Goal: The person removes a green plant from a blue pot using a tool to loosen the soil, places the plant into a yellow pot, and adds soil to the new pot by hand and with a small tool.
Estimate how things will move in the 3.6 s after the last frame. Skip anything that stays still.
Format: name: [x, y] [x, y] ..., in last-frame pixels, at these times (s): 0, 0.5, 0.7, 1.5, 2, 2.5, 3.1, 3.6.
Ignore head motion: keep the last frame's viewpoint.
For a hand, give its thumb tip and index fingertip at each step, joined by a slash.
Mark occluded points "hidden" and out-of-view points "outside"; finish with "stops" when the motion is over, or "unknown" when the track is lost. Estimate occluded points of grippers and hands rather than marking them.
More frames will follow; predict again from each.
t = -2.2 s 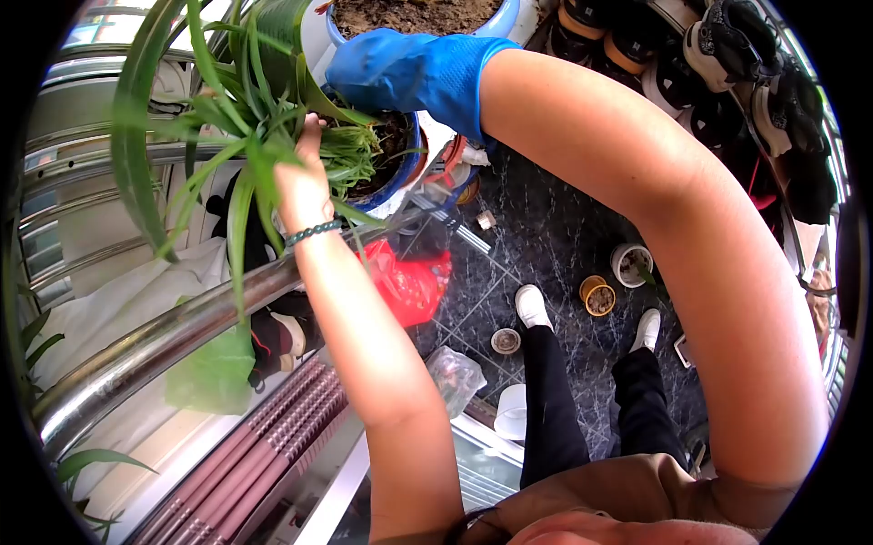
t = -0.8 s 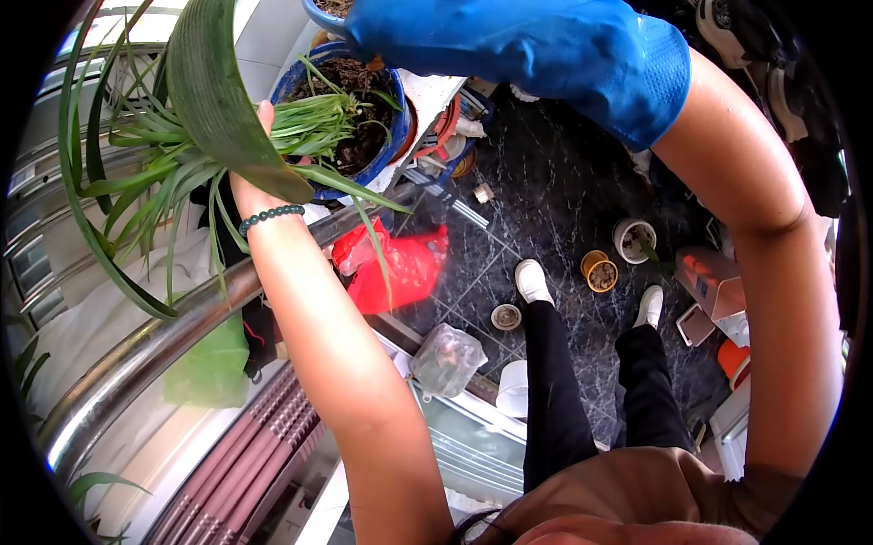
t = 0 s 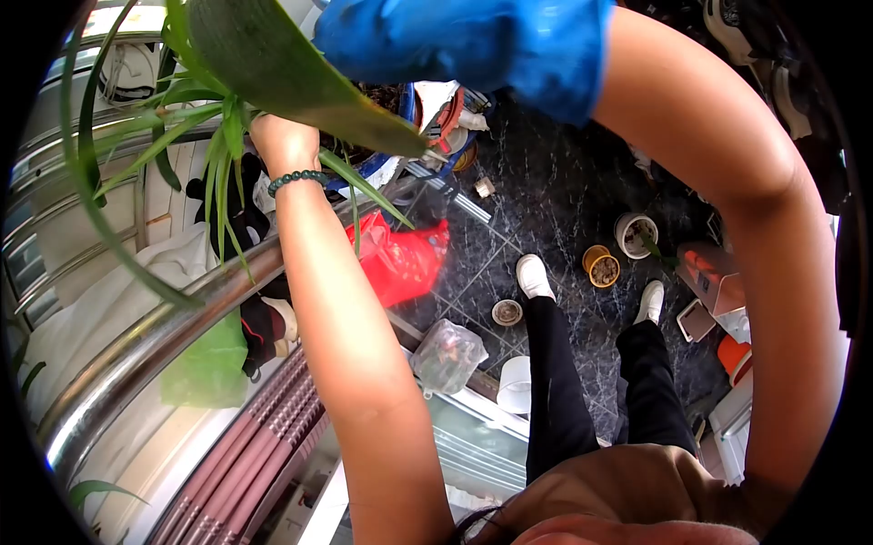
left hand: [307, 69]/[264, 76] [309, 74]/[289, 79] [301, 76]/[285, 78] [297, 77]/[275, 87] [302, 72]/[274, 77] [302, 64]/[268, 66] [314, 57]/[283, 69] [325, 36]/[307, 58]
right hand: [344, 72]/[334, 49] [376, 99]/[355, 87] [419, 66]/[394, 51] [399, 91]/[395, 84] [344, 68]/[333, 59] [385, 53]/[378, 34] [392, 86]/[405, 63] [436, 93]/[435, 65]

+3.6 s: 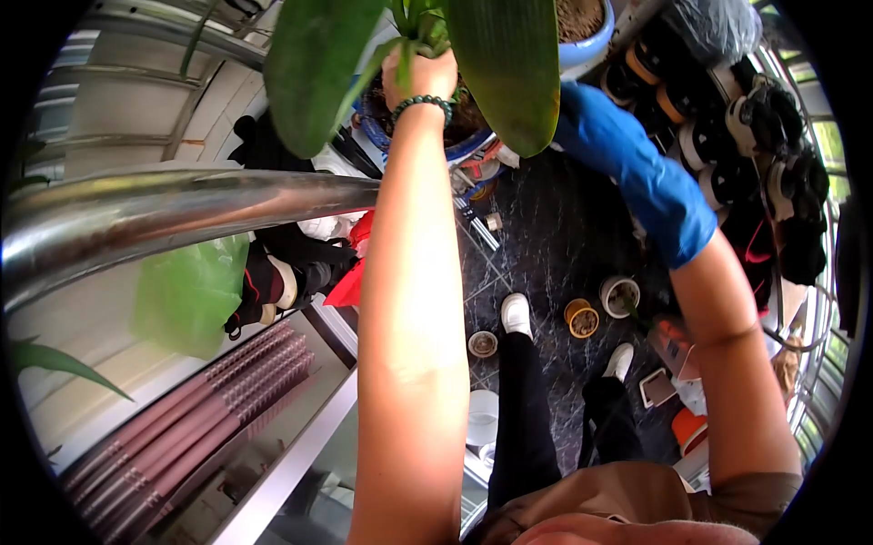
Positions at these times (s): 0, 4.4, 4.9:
left hand: [452, 38]/[421, 48] [545, 320]/[535, 300] [547, 331]/[539, 314]

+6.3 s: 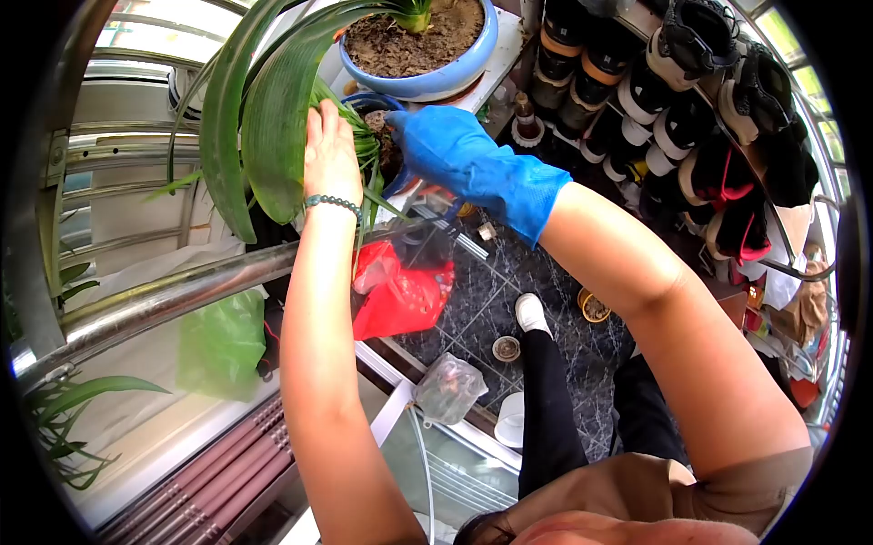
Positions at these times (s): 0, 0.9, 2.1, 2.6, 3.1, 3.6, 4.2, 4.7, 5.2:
small trowel with wooden handle: [382, 123] hidden hidden hidden [410, 52] hidden hidden hidden hidden
small yellow pot of soil: [593, 307] [593, 307] [593, 307] [593, 307] [593, 307] [593, 307] [593, 307] [595, 306] [603, 329]
left hand: [344, 166]/[336, 121] [451, 183]/[446, 150] [557, 402]/[553, 390] [551, 402]/[548, 395] [561, 402]/[558, 394] [571, 408]/[569, 400] [573, 326]/[574, 304] [585, 315]/[585, 288] [593, 342]/[579, 310]
right hand: [397, 139]/[393, 127] [445, 43]/[446, 31] [408, 73]/[384, 40] [382, 40]/[384, 22] [472, 59]/[420, 45] [548, 147]/[538, 115] [619, 324]/[619, 295] [598, 312]/[599, 288] [615, 336]/[604, 294]

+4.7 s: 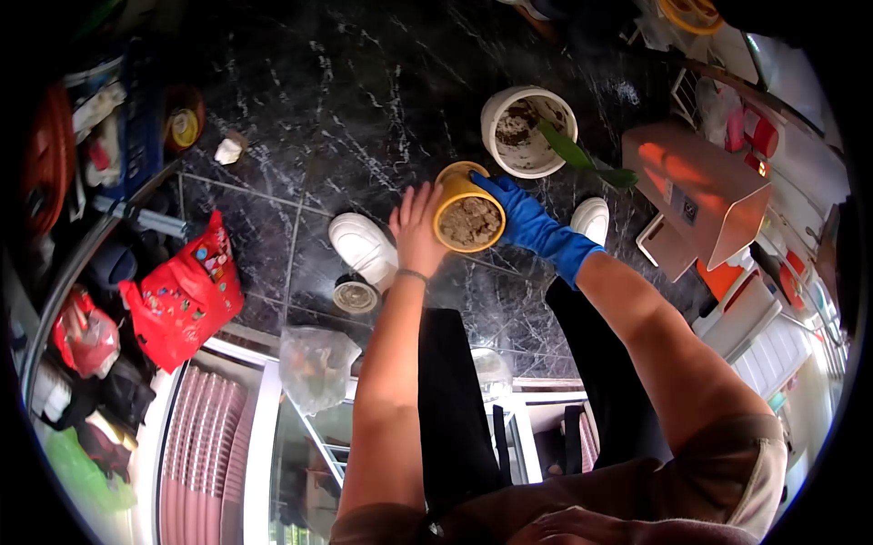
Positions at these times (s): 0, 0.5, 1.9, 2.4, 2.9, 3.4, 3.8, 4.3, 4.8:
small yellow pot of soil: [468, 213] [413, 464] hidden hidden hidden hidden hidden hidden hidden
left hand: [453, 233]/[436, 183] [426, 411]/[352, 348] unknown
right hand: [478, 222]/[469, 175] [430, 539]/[311, 467] unknown

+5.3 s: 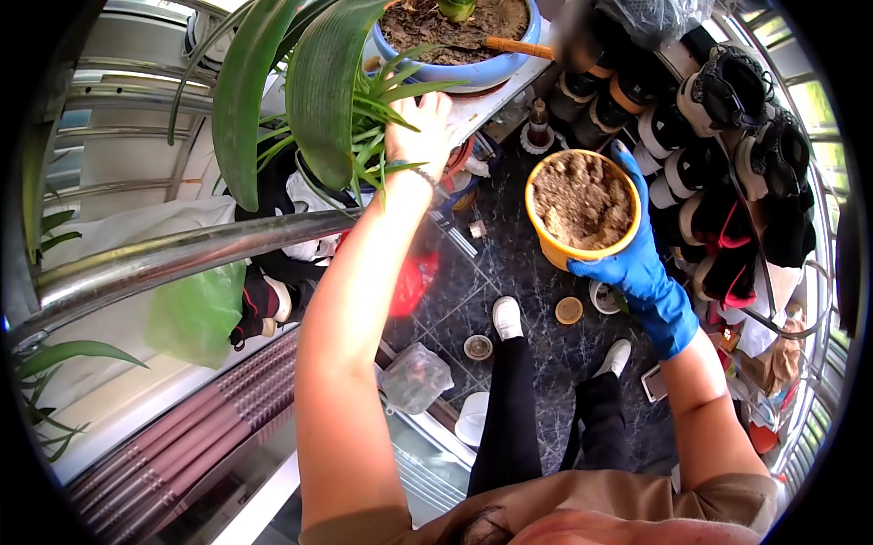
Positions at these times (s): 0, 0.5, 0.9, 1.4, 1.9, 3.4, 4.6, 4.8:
small yellow pot of soil: [582, 207] [446, 76] [413, 49] [406, 48] [404, 87] [412, 108] [495, 256] [470, 301]
left hand: [457, 124]/[444, 87] [425, 160]/[382, 115] [413, 114]/[377, 79] [402, 134]/[355, 112] [400, 136]/[360, 110] [388, 118]/[362, 90] [454, 244]/[486, 217] [438, 280]/[463, 257]
right hand: [576, 276]/[621, 153] [445, 130]/[457, 15] [414, 98]/outside [413, 82]/outside [421, 103]/[376, 33] [436, 124]/[376, 66] [495, 314]/[516, 202] [487, 149]/[476, 136]

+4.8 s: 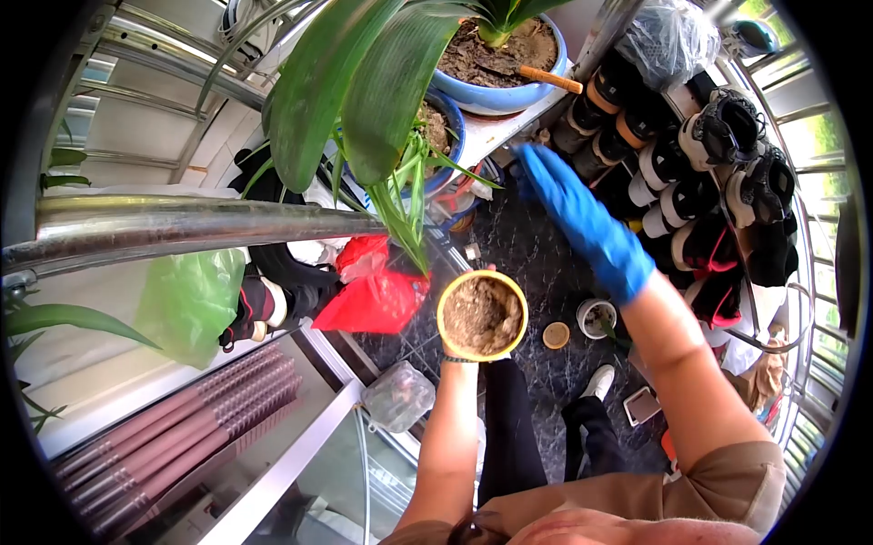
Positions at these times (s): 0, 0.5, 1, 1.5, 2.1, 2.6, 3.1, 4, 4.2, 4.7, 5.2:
small yellow pot of soil: [482, 315] [461, 376] [467, 385] [474, 393] [482, 371] [486, 276] [551, 227] [448, 135] [460, 129] [514, 194] [461, 313]
left hand: [452, 293]/[477, 272] [441, 333]/[457, 339] [438, 357]/[455, 334] [440, 367]/[469, 341] [447, 341]/[476, 315] [442, 262]/[480, 239] [501, 209]/[514, 192] [377, 103]/[385, 79] [378, 108]/[393, 85] [433, 220]/[457, 200] [443, 288]/[473, 266]
right hand: [524, 167]/[507, 156] [438, 120]/[427, 141] [425, 167]/[423, 175] [396, 169]/[386, 172] [413, 120]/[385, 105] [545, 222]/[543, 167] [538, 285]/[601, 170] [466, 146]/[417, 77] [469, 170]/[466, 75] [504, 265]/[544, 138] [546, 113]/[547, 72]

